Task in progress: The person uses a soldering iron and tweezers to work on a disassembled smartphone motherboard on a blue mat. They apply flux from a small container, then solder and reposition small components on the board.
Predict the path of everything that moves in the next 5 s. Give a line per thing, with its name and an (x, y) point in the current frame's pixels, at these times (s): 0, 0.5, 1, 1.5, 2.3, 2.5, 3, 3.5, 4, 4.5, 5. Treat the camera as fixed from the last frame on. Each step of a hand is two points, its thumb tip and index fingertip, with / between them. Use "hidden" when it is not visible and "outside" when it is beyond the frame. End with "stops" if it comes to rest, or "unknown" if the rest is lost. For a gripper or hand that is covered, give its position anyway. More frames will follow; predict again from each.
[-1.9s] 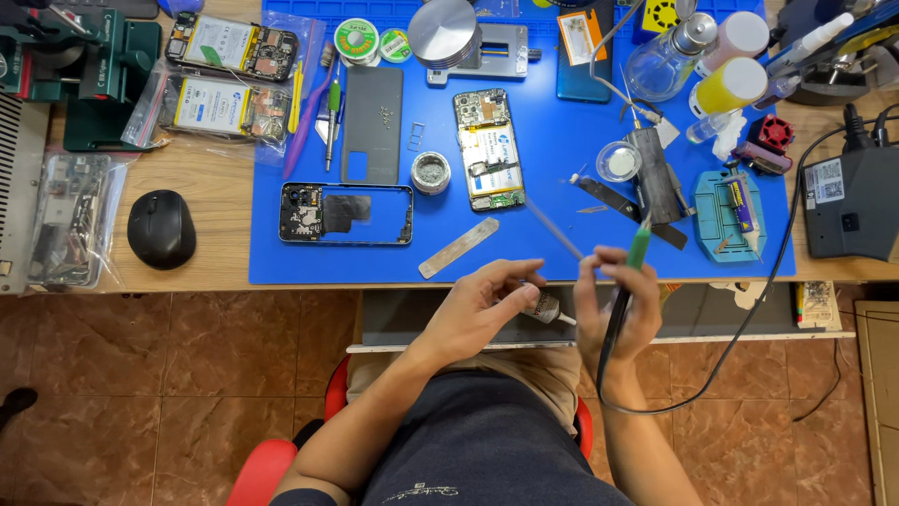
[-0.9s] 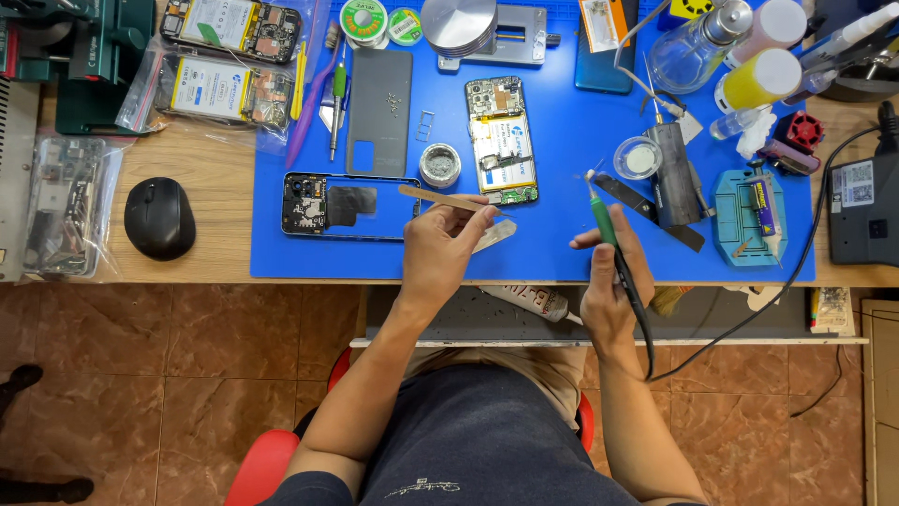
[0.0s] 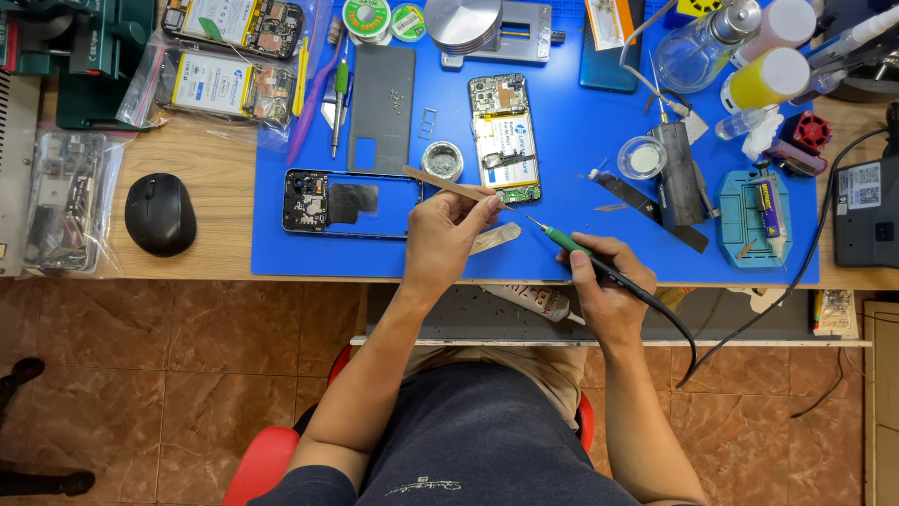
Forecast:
green-handled soldering iron: (587, 256) (583, 255) (582, 254) (581, 254) (582, 254) (582, 253) (582, 254) (590, 258) (601, 254) (645, 260) (616, 254)
metal tweezers: (454, 186) (453, 186) (451, 186) (452, 185) (453, 186) (453, 185) (453, 186) (452, 186) (433, 202) (503, 246) (556, 220)
left hand: (496, 200)/(498, 193) (494, 199)/(496, 193) (494, 199)/(496, 194) (494, 200)/(496, 195) (493, 200)/(496, 195) (494, 200)/(496, 195) (493, 200)/(495, 195) (493, 198)/(495, 193) (464, 208)/(465, 185) (526, 258)/(533, 242) (560, 235)/(558, 226)
right hand: (577, 249)/(578, 237) (570, 244)/(574, 238) (569, 242)/(571, 236) (572, 242)/(573, 237) (572, 243)/(572, 237) (573, 242)/(573, 237) (572, 242)/(572, 236) (577, 244)/(580, 244) (599, 247)/(598, 241) (617, 265)/(613, 249) (576, 251)/(586, 246)

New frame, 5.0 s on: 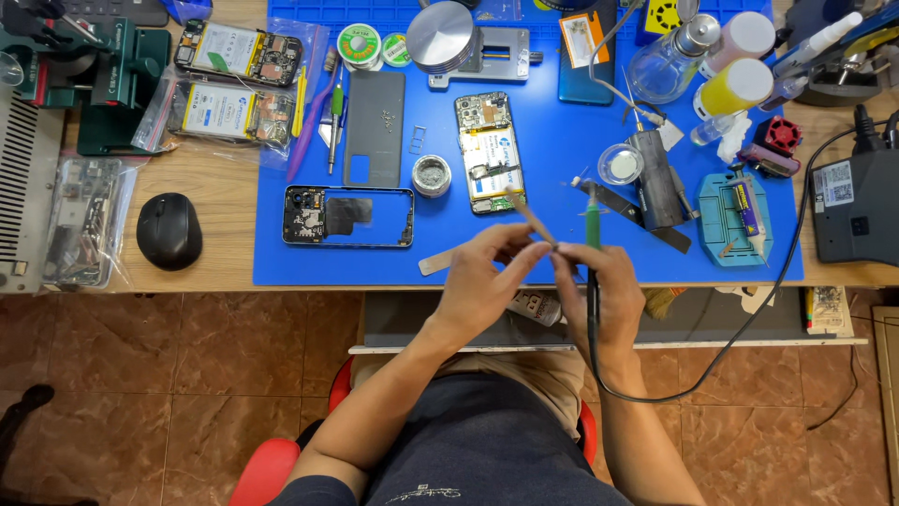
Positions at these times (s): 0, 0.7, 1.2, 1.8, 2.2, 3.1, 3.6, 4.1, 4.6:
green-handled soldering iron: (593, 253) (615, 217) (615, 220) (615, 220) (614, 218) (547, 191) (537, 173) stops
metal tweezers: (535, 224) (570, 196) (572, 196) (572, 195) (571, 193) (527, 190) stops
small round jar of solder paste: (431, 174) (427, 153) stops
left hand: (538, 237)/(537, 229) (459, 181)/(449, 142) (478, 188)/(477, 146) (474, 190)/(489, 160) (481, 192)/(506, 188) (480, 200)/(488, 196) (484, 194)/(482, 195) stops
right hand: (556, 252)/(564, 246) (581, 220)/(586, 207) (584, 221)/(586, 211) (586, 221)/(585, 210) (586, 221)/(586, 209) (525, 200)/(519, 191) (525, 181)/(518, 177) (525, 181)/(517, 177) (535, 181)/(523, 182)

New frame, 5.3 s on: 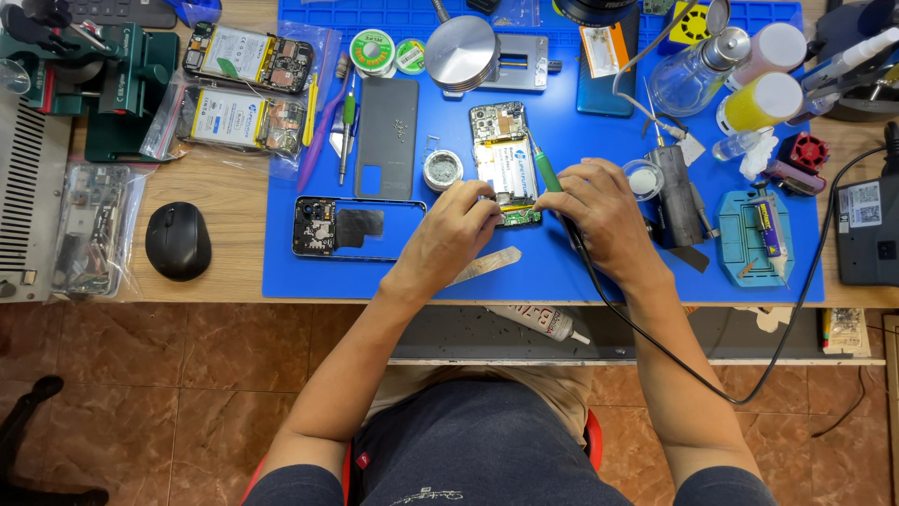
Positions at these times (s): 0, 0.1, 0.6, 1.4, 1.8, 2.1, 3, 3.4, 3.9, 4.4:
green-handled soldering iron: (555, 190) (557, 190) (670, 249) (635, 238) (604, 293) (646, 252) (635, 248) (627, 245) (565, 201) (552, 192)
metal tweezers: (538, 207) (539, 207) (590, 218) (589, 225) (515, 278) (463, 234) (474, 244) (463, 229) (446, 209) (441, 208)
left hand: (496, 216)/(494, 213) (496, 216)/(495, 212) (417, 190)/(417, 176) (476, 235)/(485, 221) (529, 278)/(544, 266) (474, 238)/(476, 228) (486, 241)/(494, 242) (480, 232)/(481, 229) (467, 216)/(462, 209) (464, 212)/(457, 206)
right hand: (555, 198)/(540, 198) (555, 199)/(541, 197) (645, 240)/(628, 247) (615, 243)/(609, 240) (557, 296)/(571, 305) (605, 254)/(611, 255) (603, 249)/(602, 249) (595, 247)/(593, 246) (539, 213)/(533, 214) (531, 205)/(523, 199)

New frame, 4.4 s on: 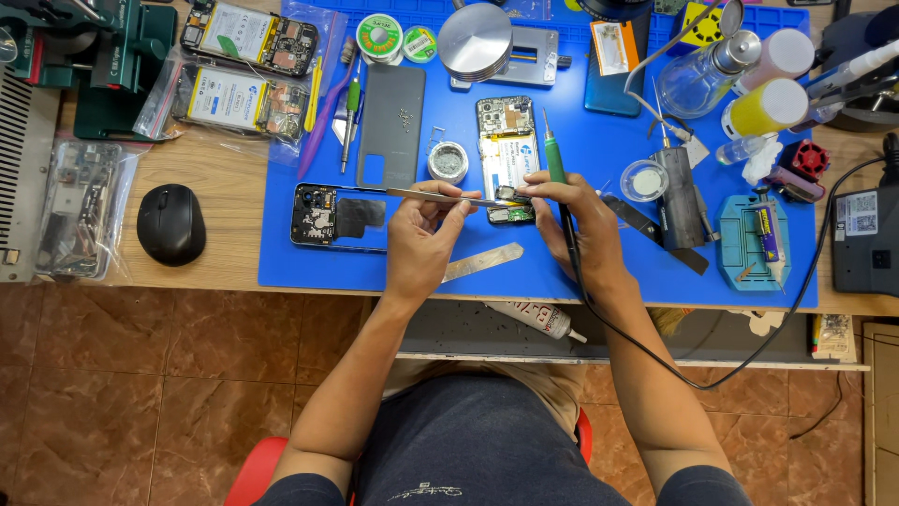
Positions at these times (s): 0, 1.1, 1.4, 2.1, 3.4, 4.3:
green-handled soldering iron: (559, 187) (581, 186) (585, 186) (576, 223) (542, 202) (539, 194)
metal tweezers: (447, 198) (440, 228) (450, 226) (434, 205) (413, 202) (417, 205)
left hand: (469, 204)/(463, 197) (459, 231)/(454, 220) (460, 232)/(454, 223) (447, 211)/(438, 200) (434, 206)/(424, 195) (434, 208)/(426, 199)
right hand: (537, 199)/(530, 192) (555, 197)/(553, 191) (561, 195)/(556, 191) (539, 236)/(548, 221) (515, 217)/(519, 205) (511, 210)/(516, 199)

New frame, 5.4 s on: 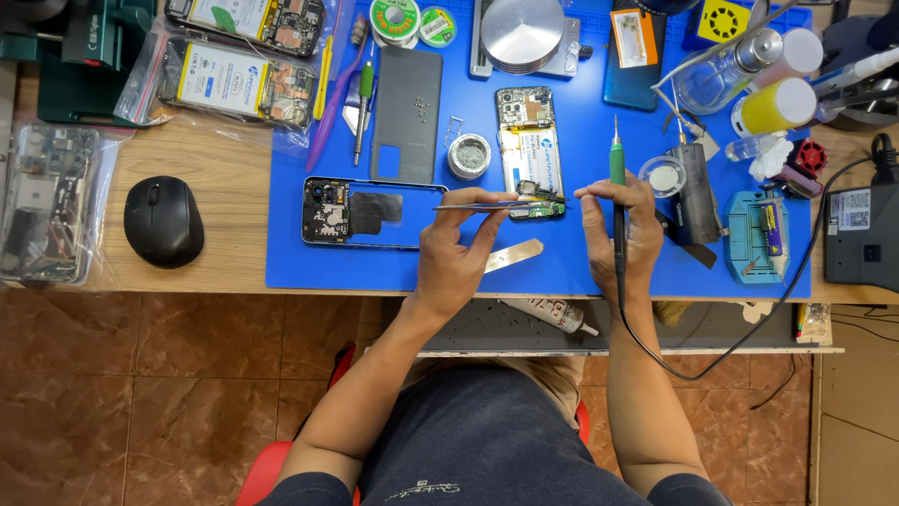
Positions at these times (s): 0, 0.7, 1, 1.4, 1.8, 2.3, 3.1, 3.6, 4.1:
green-handled soldering iron: (618, 190) (620, 189) (621, 189) (622, 190) (623, 191) (636, 208) (594, 204) (621, 212) (627, 219)
left hand: (502, 214)/(497, 203) (511, 211)/(506, 201) (512, 211)/(507, 201) (513, 209)/(508, 201) (507, 207)/(502, 201) (496, 201)/(491, 196) (493, 197)/(481, 190) stops
right hand: (587, 195)/(592, 191) (592, 195)/(594, 192) (592, 195)/(595, 193) (593, 196)/(596, 194) (595, 196)/(596, 194) (634, 220)/(629, 176) (566, 222)/(554, 197) (615, 237)/(613, 175) (619, 212)/(613, 193)

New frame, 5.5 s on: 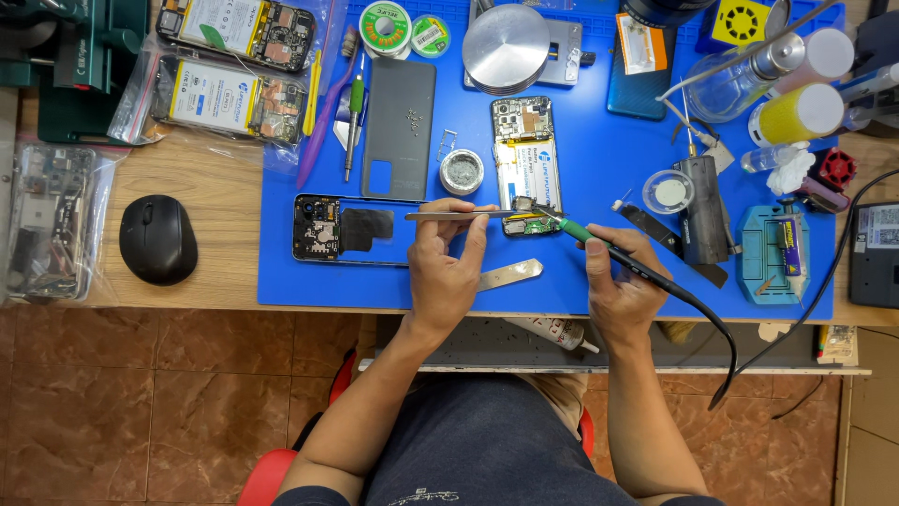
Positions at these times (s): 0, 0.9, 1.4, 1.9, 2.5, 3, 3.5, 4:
green-handled soldering iron: (596, 243) (604, 245) (603, 245) (600, 244) (598, 244) (603, 240) (601, 231) (609, 221)
right hand: (598, 237)/(594, 228) (606, 239)/(601, 230) (607, 239)/(601, 230) (603, 238)/(598, 232) (598, 238)/(594, 229) (602, 234)/(596, 225) (605, 221)/(591, 220) (589, 240)/(577, 210)

